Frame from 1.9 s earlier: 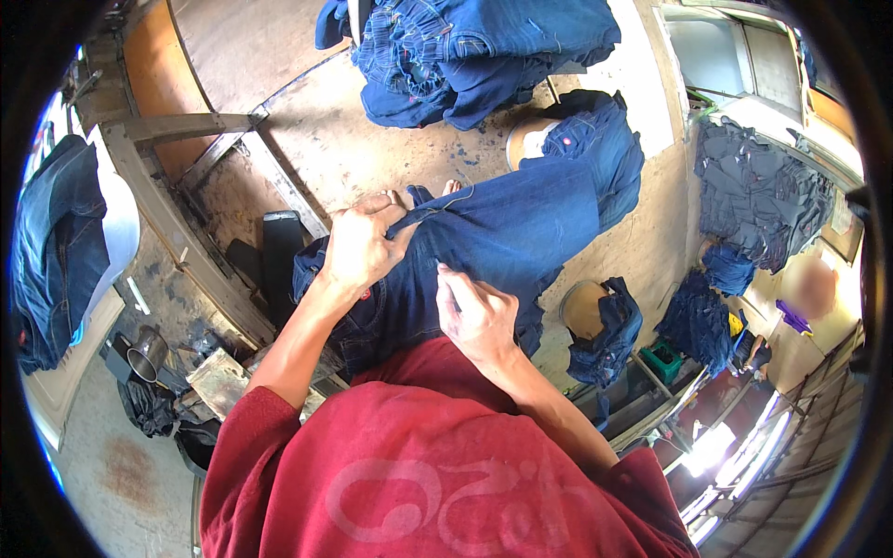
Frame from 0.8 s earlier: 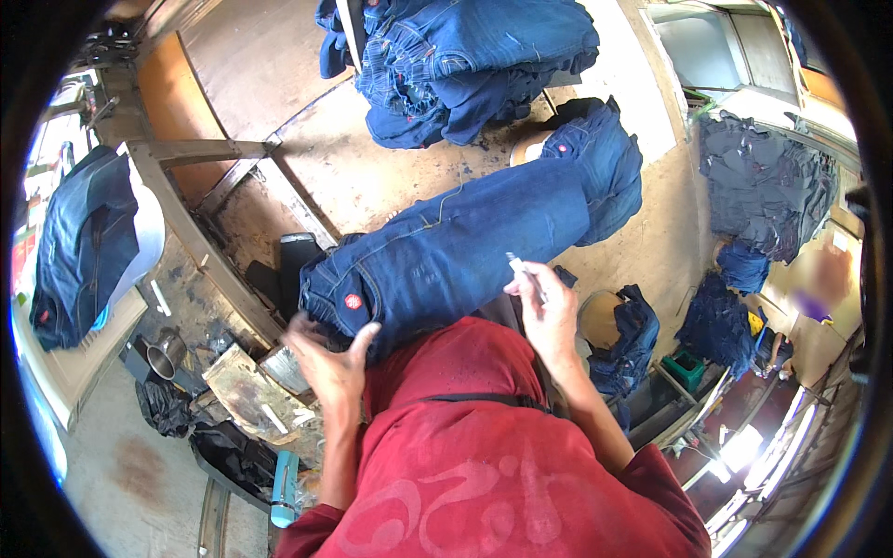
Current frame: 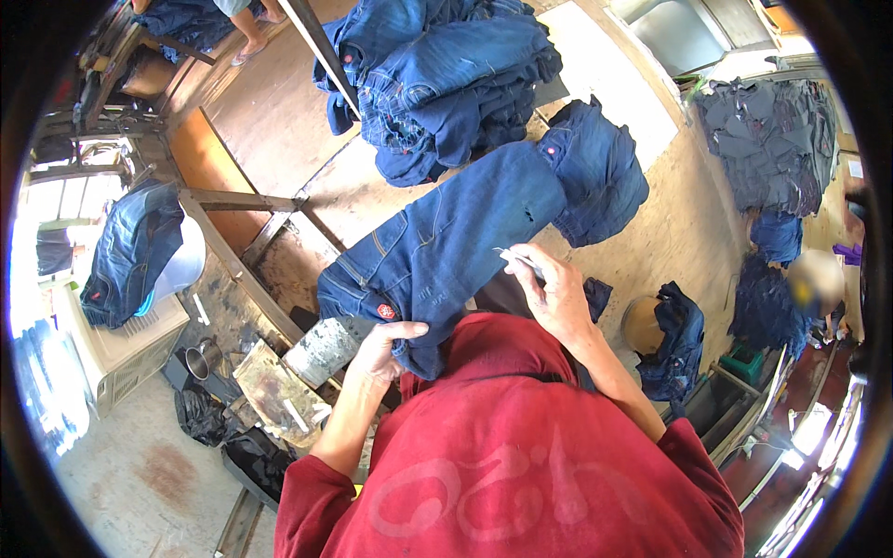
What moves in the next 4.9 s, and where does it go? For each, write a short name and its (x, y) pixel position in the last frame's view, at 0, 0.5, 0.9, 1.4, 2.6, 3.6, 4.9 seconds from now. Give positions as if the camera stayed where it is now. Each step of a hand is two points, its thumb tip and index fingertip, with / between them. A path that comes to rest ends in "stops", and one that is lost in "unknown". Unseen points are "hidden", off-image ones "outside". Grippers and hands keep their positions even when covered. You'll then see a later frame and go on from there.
blue jeans: (446, 244) (442, 249) (441, 248) (437, 248) (432, 249) (417, 249) (437, 233)
small blade with white handle: (513, 257) (483, 282) (470, 288) (456, 300) (416, 314) (414, 300) (515, 203)
left hand: (416, 323)/(425, 303) (399, 342)/(404, 324) (396, 343)/(402, 322) (394, 342)/(398, 327) (399, 343)/(398, 316) (395, 343)/(399, 307) (457, 260)/(446, 258)
right hand: (515, 263)/(510, 257) (486, 288)/(482, 283) (480, 293)/(473, 286) (461, 305)/(460, 301) (423, 306)/(431, 305) (417, 307)/(418, 293) (506, 214)/(509, 196)

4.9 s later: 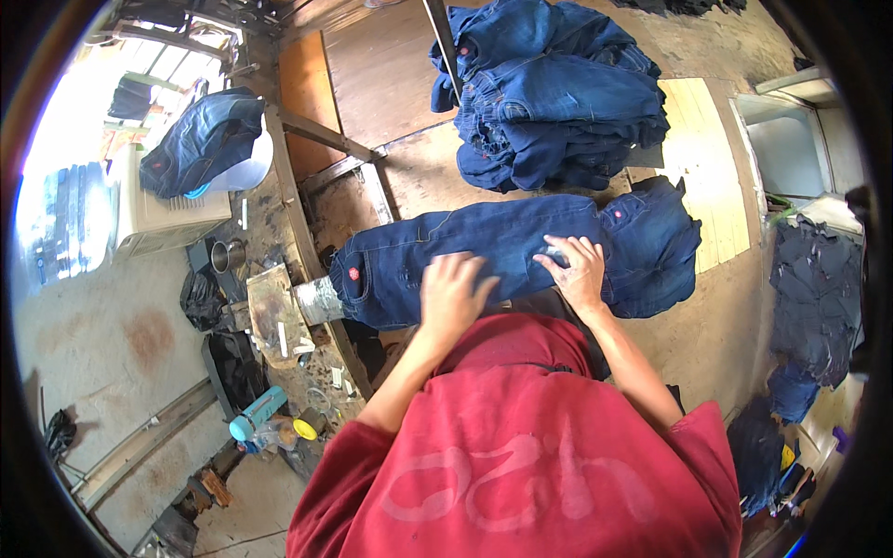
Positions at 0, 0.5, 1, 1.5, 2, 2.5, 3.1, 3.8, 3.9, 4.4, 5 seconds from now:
blue jeans: (474, 244) (490, 243) (482, 249) (492, 245) (487, 257) (484, 255) (498, 251) (599, 221) (597, 212) (480, 245) (488, 254)
small blade with white handle: (554, 250) (562, 252) (560, 254) (558, 263) (556, 269) (623, 268) (645, 220) (619, 299) (576, 282) (449, 319) (504, 285)
left hand: (478, 276)/(469, 270) (505, 271)/(493, 268) (527, 260)/(522, 267) (523, 270)/(523, 275) (511, 296)/(513, 298) (347, 254)/(334, 252) (433, 312)/(414, 304) (572, 190)/(600, 201) (542, 172)/(574, 178) (412, 305)/(420, 302) (467, 208)/(434, 158)
right hand: (541, 255)/(551, 241) (558, 254)/(560, 252) (549, 255)/(557, 257) (550, 262)/(555, 262) (549, 271)/(553, 268) (608, 253)/(606, 275) (620, 212)/(635, 228) (601, 281)/(620, 288) (555, 281)/(585, 280) (426, 349)/(444, 333) (504, 294)/(506, 283)

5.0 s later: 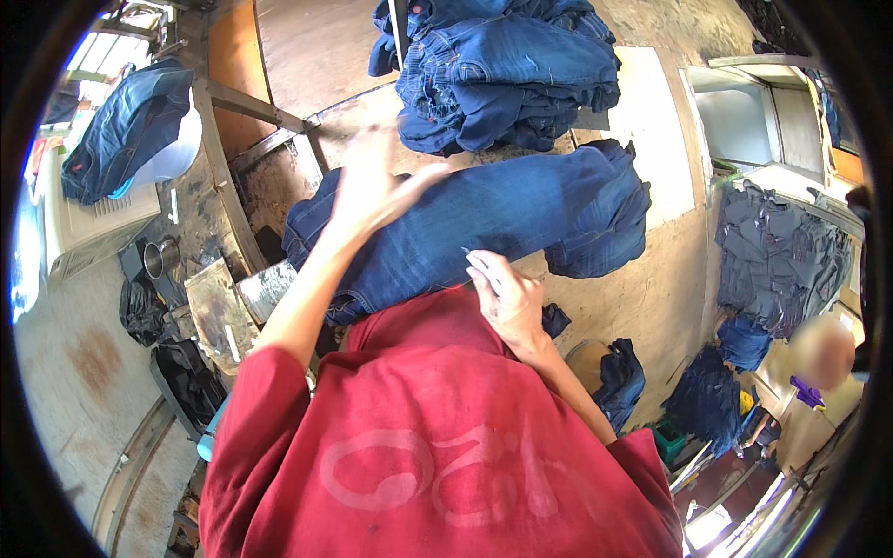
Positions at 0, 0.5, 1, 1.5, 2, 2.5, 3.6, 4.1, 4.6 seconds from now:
blue jeans: (453, 226) (436, 201) (437, 208) (439, 210) (442, 211) (442, 211) (428, 216) (436, 218) (439, 222)
small blade with white handle: (473, 259) (424, 219) (436, 251) (435, 245) (435, 235) (439, 240) (466, 230) (477, 241) (476, 247)
left hand: (426, 177)/(387, 122) (458, 148)/(439, 139) (450, 140)/(443, 132) (449, 140)/(444, 132) (448, 140)/(442, 131) (449, 139)/(442, 132) (389, 242)/(383, 236) (440, 250)/(437, 256) (439, 260)/(440, 266)
right hand: (473, 269)/(476, 257) (425, 229)/(423, 216) (435, 256)/(432, 240) (436, 251)/(433, 239) (438, 246)/(435, 243) (439, 247)/(436, 239) (463, 233)/(470, 232) (460, 242)/(463, 240) (459, 250)/(463, 246)

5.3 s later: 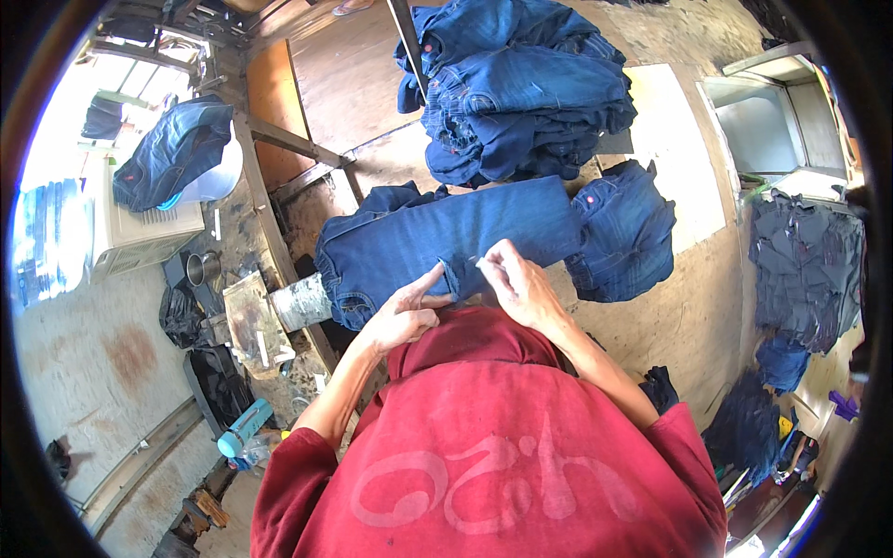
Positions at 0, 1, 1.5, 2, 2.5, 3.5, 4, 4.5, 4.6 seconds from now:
blue jeans: (446, 240) (510, 225) (655, 77) (523, 80) stops
blue jeans: (622, 232) (622, 232) (622, 232) (622, 232) (631, 230) (500, 227) (475, 239) (520, 229) (541, 228)
small blade with white handle: (484, 262) (659, 237) (815, 211) (604, 262) (622, 281) (586, 268) (567, 276) (681, 232) (719, 232)
left hand: (430, 320)/(437, 265) (421, 232)/(419, 219) outside (332, 138)/(324, 127) (578, 285)/(579, 276) (410, 237)/(413, 233) (301, 236)/(319, 229) (542, 268)/(549, 226) (562, 261)/(570, 219)
right hand: (477, 269)/(486, 265) (648, 218)/(651, 231) (809, 189)/(805, 194) (593, 264)/(608, 260) (605, 279)/(622, 274) (560, 258)/(573, 251) (593, 253)/(561, 254) (671, 202)/(671, 208) (706, 200)/(707, 206)

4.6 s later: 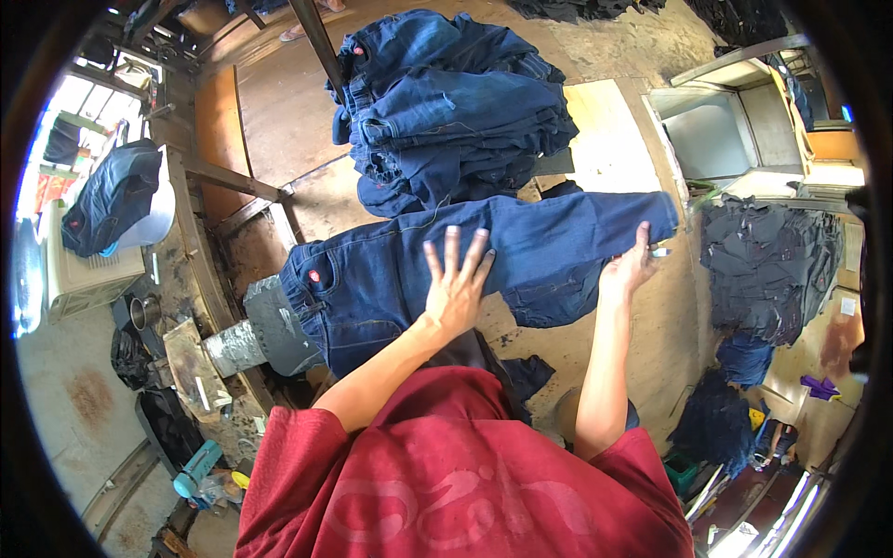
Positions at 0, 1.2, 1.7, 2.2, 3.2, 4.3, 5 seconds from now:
blue jeans: (460, 265) (349, 281) (348, 189) (335, 182) (331, 179) stops
small blade with white handle: (657, 252) (591, 241) (403, 282) (399, 261) (405, 264) (411, 276) (511, 318)
left hand: (486, 297)/(491, 254) (331, 319)/(300, 274) (444, 243)/(405, 235) (429, 204)/(424, 184) (431, 201)/(428, 184) (432, 202)/(426, 188) (362, 229)/(350, 222)
right hand: (642, 221)/(643, 226) (571, 246)/(585, 243) (406, 297)/(404, 279) (401, 276)/(400, 264) (408, 275)/(406, 267) (411, 277)/(410, 278) (511, 276)/(509, 293)

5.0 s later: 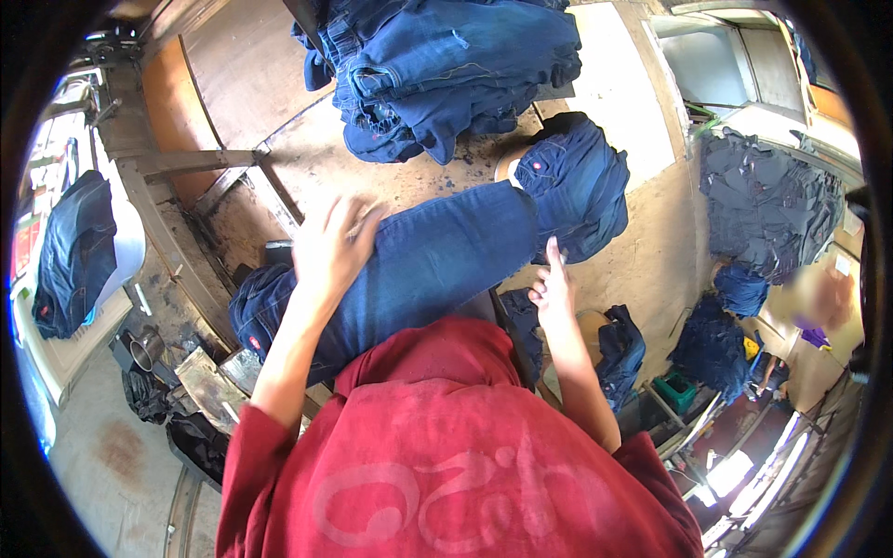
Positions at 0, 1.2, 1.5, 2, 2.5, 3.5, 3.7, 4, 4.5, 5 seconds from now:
small blade with white handle: (546, 283) (374, 272) (377, 276) (382, 265) (385, 268) (388, 277) stops
left hand: (379, 213)/(364, 208) (382, 244)/(367, 232) (383, 243)/(356, 240) (383, 242)/(357, 243) (382, 242)/(357, 242) stops
right hand: (545, 239)/(541, 254) (380, 282)/(376, 274) (377, 283)/(376, 269) (386, 281)/(384, 277) (385, 277)/(385, 274) (394, 293)/(390, 287) stops

